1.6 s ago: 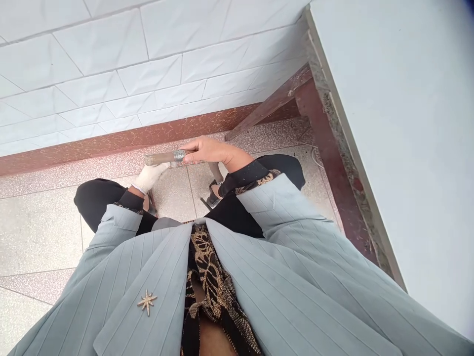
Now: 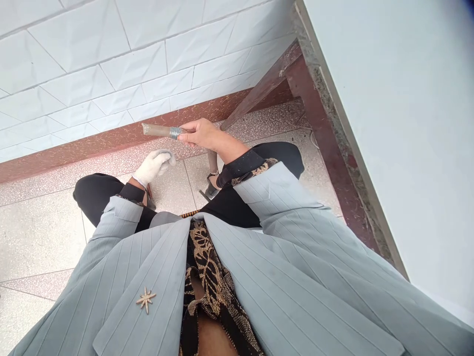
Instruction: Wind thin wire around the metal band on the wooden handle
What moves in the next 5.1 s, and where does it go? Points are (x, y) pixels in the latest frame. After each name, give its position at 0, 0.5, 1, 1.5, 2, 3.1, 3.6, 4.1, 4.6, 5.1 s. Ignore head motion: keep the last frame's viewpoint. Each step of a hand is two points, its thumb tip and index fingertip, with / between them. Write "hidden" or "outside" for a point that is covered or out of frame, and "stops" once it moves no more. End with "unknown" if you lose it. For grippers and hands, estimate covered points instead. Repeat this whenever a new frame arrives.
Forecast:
wooden handle with metal band: (175, 133) (180, 167) (177, 126) (178, 148) (176, 156) (178, 153) (178, 140) (184, 175) (177, 132) (181, 151)
slim reddish-brown tool: (152, 190) (155, 191) (158, 191) (158, 191) (157, 189) (161, 186) (161, 187) (158, 187) (158, 191) (159, 191)
left hand: (171, 156)/(171, 163) (175, 166)/(171, 172) (176, 163)/(174, 168) (174, 164)/(172, 168) (170, 159)/(171, 162) (172, 161)/(172, 165) (175, 167)/(172, 171) stops
right hand: (175, 138)/(174, 139) (187, 167)/(187, 166) (170, 131)/(178, 136) (184, 151)/(185, 148) (181, 158)/(176, 159) (174, 156)/(177, 154) (184, 145)/(184, 143) (191, 174)/(192, 175) (178, 136)/(178, 140) (187, 156)/(189, 154)

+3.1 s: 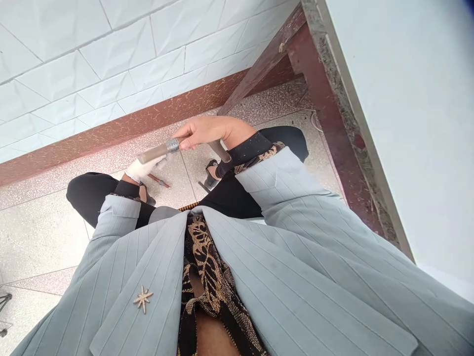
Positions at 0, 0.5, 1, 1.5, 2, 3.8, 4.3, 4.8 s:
wooden handle with metal band: (173, 145) (172, 131) (181, 167) (170, 123) (176, 143) (170, 128) (179, 155) hidden
right hand: (169, 149)/(172, 146) (179, 136)/(179, 134) (188, 166)/(189, 166) (171, 127)/(172, 131) (183, 147)/(185, 145) (175, 136)/(174, 137) (185, 157)/(189, 154) unknown

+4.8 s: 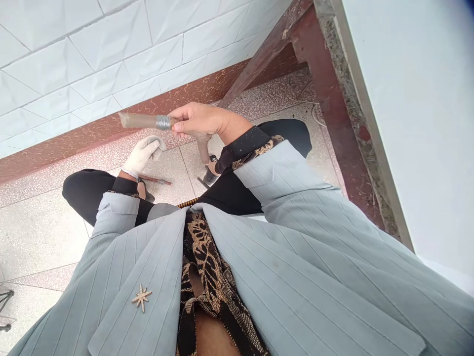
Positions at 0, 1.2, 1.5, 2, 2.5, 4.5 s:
wooden handle with metal band: hidden hidden (171, 113) (174, 157) (166, 110) (165, 132)
left hand: (163, 142)/(163, 150) (160, 143)/(160, 148) (166, 152)/(165, 157) (158, 149)/(160, 152) (166, 152)/(165, 157) unknown

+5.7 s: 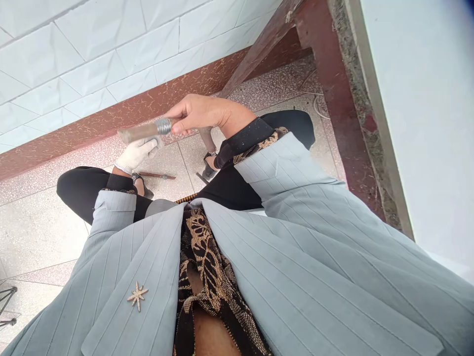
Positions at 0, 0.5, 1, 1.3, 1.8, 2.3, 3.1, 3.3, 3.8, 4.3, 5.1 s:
wooden handle with metal band: (164, 126) (171, 133) (163, 125) (164, 101) (168, 126) (166, 99) (174, 158) (163, 120) (173, 134) (161, 122) (177, 155)
left hand: (159, 142)/(160, 147) (164, 150)/(162, 155) (158, 138)/(159, 143) (160, 133)/(161, 140) (166, 148)/(167, 152) (162, 139)/(163, 146) (161, 148)/(165, 150) (159, 139)/(161, 144) (161, 148)/(163, 152) (158, 142)/(161, 145) (158, 148)/(161, 150)
right hand: (171, 133)/(160, 133) (180, 136)/(181, 136) (170, 132)/(161, 131) (163, 112)/(164, 112) (173, 131)/(178, 132) (166, 106)/(165, 117) (183, 155)/(184, 156) (169, 127)/(164, 131) (176, 137)/(179, 137) (170, 130)/(160, 128) (175, 150)/(182, 154)

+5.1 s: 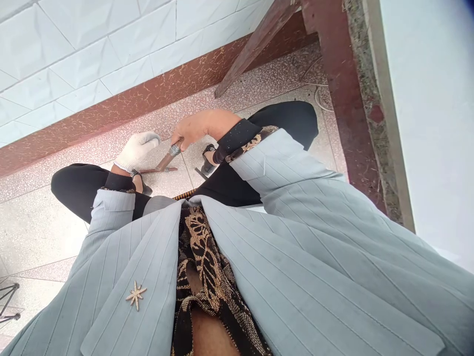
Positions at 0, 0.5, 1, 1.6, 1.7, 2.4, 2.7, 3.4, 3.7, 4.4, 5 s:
wooden handle with metal band: (175, 150) (164, 127) (163, 111) (167, 137) (162, 125) (174, 137) (169, 147) (158, 115) (163, 127) (168, 95) (174, 136)
small coil of thin wire: (152, 138) (147, 139) (160, 142) (150, 136) (152, 140) (163, 146) (154, 139) (150, 133) (150, 129) (151, 124) (155, 136)
slim reddish-brown tool: (158, 170) (158, 169) (159, 170) (158, 172) (159, 170) (162, 170) (163, 173) (163, 178) (163, 180) (167, 184) (169, 184)
left hand: (156, 143)/(159, 146) (154, 133)/(152, 141) (164, 146)/(166, 149) (155, 137)/(156, 140) (158, 135)/(157, 141) (165, 149)/(167, 154) (159, 140)/(160, 143) (153, 136)/(152, 142) (152, 132)/(153, 137) (156, 128)/(158, 132) (158, 140)/(158, 146)
right hand: (173, 145)/(181, 149) (172, 131)/(166, 129) (169, 120)/(165, 115) (179, 138)/(165, 136) (174, 131)/(157, 130) (180, 136)/(181, 135) (180, 146)/(169, 147) (167, 118)/(163, 116) (171, 130)/(166, 130) (163, 113)/(157, 107) (182, 136)/(182, 138)

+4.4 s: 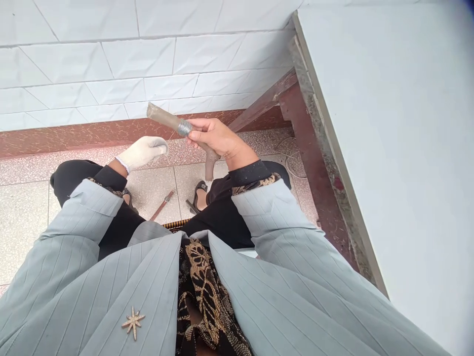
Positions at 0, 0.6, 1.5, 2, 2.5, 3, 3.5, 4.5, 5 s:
wooden handle with metal band: (184, 129) (177, 162) (173, 135) (171, 158) (173, 130) (175, 174) (185, 153) (180, 121) (175, 139)
small coil of thin wire: (161, 147) (161, 158) (159, 159) (153, 150) (161, 158) (165, 168) (163, 165) (159, 157) (158, 162)
slim reddish-brown tool: (162, 206) (164, 206) (161, 204) (158, 205) (166, 205) (165, 206) (167, 205) (171, 201) (175, 197)
left hand: (165, 151)/(165, 156) (164, 162)/(162, 167) (162, 161)/(161, 167) (156, 153)/(158, 157) (166, 162)/(166, 168) (169, 174)/(165, 178) unknown
right hand: (178, 141)/(171, 135) (185, 165)/(183, 166) (180, 142)/(179, 141) (176, 165)/(169, 163) (174, 139)/(175, 140) (183, 173)/(182, 175) (176, 156)/(183, 157) (177, 129)/(183, 134) (178, 144)/(181, 145)

